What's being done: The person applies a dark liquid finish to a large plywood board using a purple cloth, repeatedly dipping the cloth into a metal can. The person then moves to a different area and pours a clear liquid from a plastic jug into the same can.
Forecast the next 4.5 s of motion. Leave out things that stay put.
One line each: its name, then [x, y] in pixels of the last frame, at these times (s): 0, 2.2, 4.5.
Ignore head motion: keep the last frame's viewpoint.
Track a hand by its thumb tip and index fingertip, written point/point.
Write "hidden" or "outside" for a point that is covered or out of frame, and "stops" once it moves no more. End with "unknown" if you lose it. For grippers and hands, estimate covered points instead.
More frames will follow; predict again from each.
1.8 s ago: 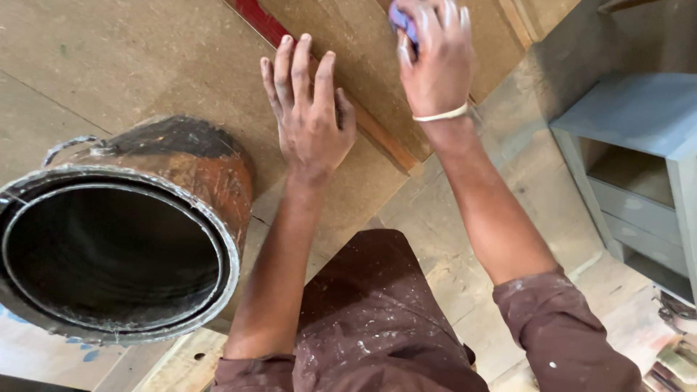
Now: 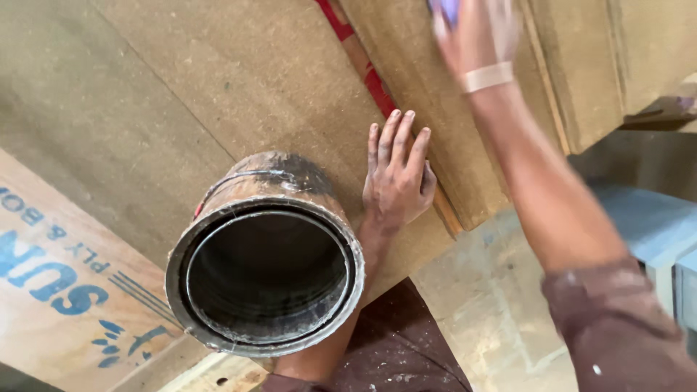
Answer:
purple cloth: hidden [555, 65] outside
left hand: [423, 163]/[424, 126] [444, 119]/[443, 86] [449, 121]/[445, 87]

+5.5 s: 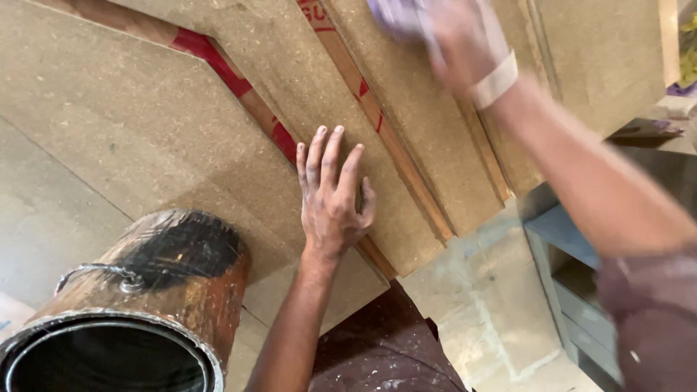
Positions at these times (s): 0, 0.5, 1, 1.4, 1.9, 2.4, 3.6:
purple cloth: [396, 15] [432, 158] [355, 49] [493, 264] outside hidden [567, 174]
left hand: [361, 179]/[357, 145] [361, 178]/[357, 144] [361, 178]/[356, 144] [367, 197]/[373, 171] [303, 350]/[299, 332] outside/[249, 370] [405, 208]/[423, 182]
right hand: [446, 22]/[393, 1] [434, 149]/[399, 139] [414, 85]/[362, 67] [502, 273]/[497, 246] outside [154, 307]/[148, 280] [558, 177]/[577, 146]

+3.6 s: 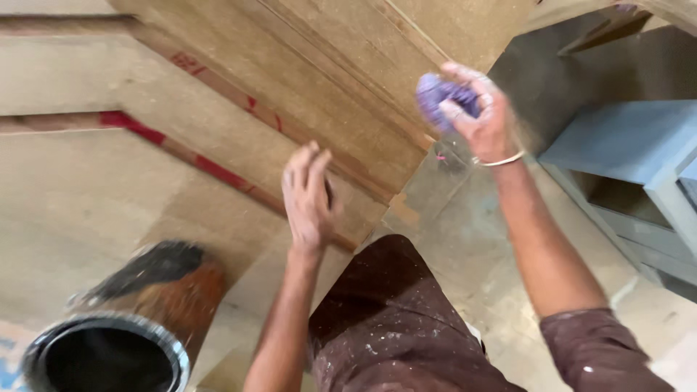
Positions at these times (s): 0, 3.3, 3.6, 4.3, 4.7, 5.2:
purple cloth: [444, 101] [421, 21] [470, 95] [318, 17] [470, 163] [432, 138]
left hand: [323, 181]/[323, 155] [321, 106]/[310, 81] stops
right hand: [438, 107]/[442, 74] [438, 35]/[397, 11] [488, 114]/[466, 91] [345, 22]/[312, 20] [470, 159]/[468, 143] [424, 140]/[435, 131]

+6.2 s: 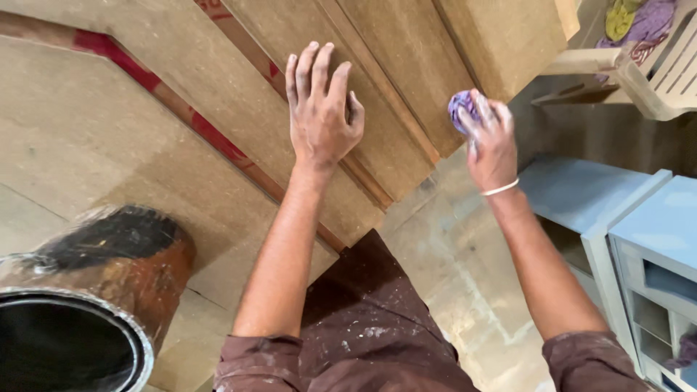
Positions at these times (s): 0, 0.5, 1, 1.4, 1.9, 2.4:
purple cloth: [464, 111] [387, 22] outside [334, 116] [283, 273] [300, 336]
stained metal can: [87, 305] [87, 305] [87, 305] [87, 305] [97, 277] [186, 311]
left hand: [347, 95]/[342, 63] [348, 102]/[338, 65] [316, 95]/[300, 63] [268, 254]/[246, 244] [79, 326]/[25, 344] [203, 360]/[144, 384]
right hand: [477, 138]/[465, 113] [405, 41]/[376, 17] outside [326, 101]/[308, 86] [259, 249]/[257, 252] [312, 345]/[270, 320]

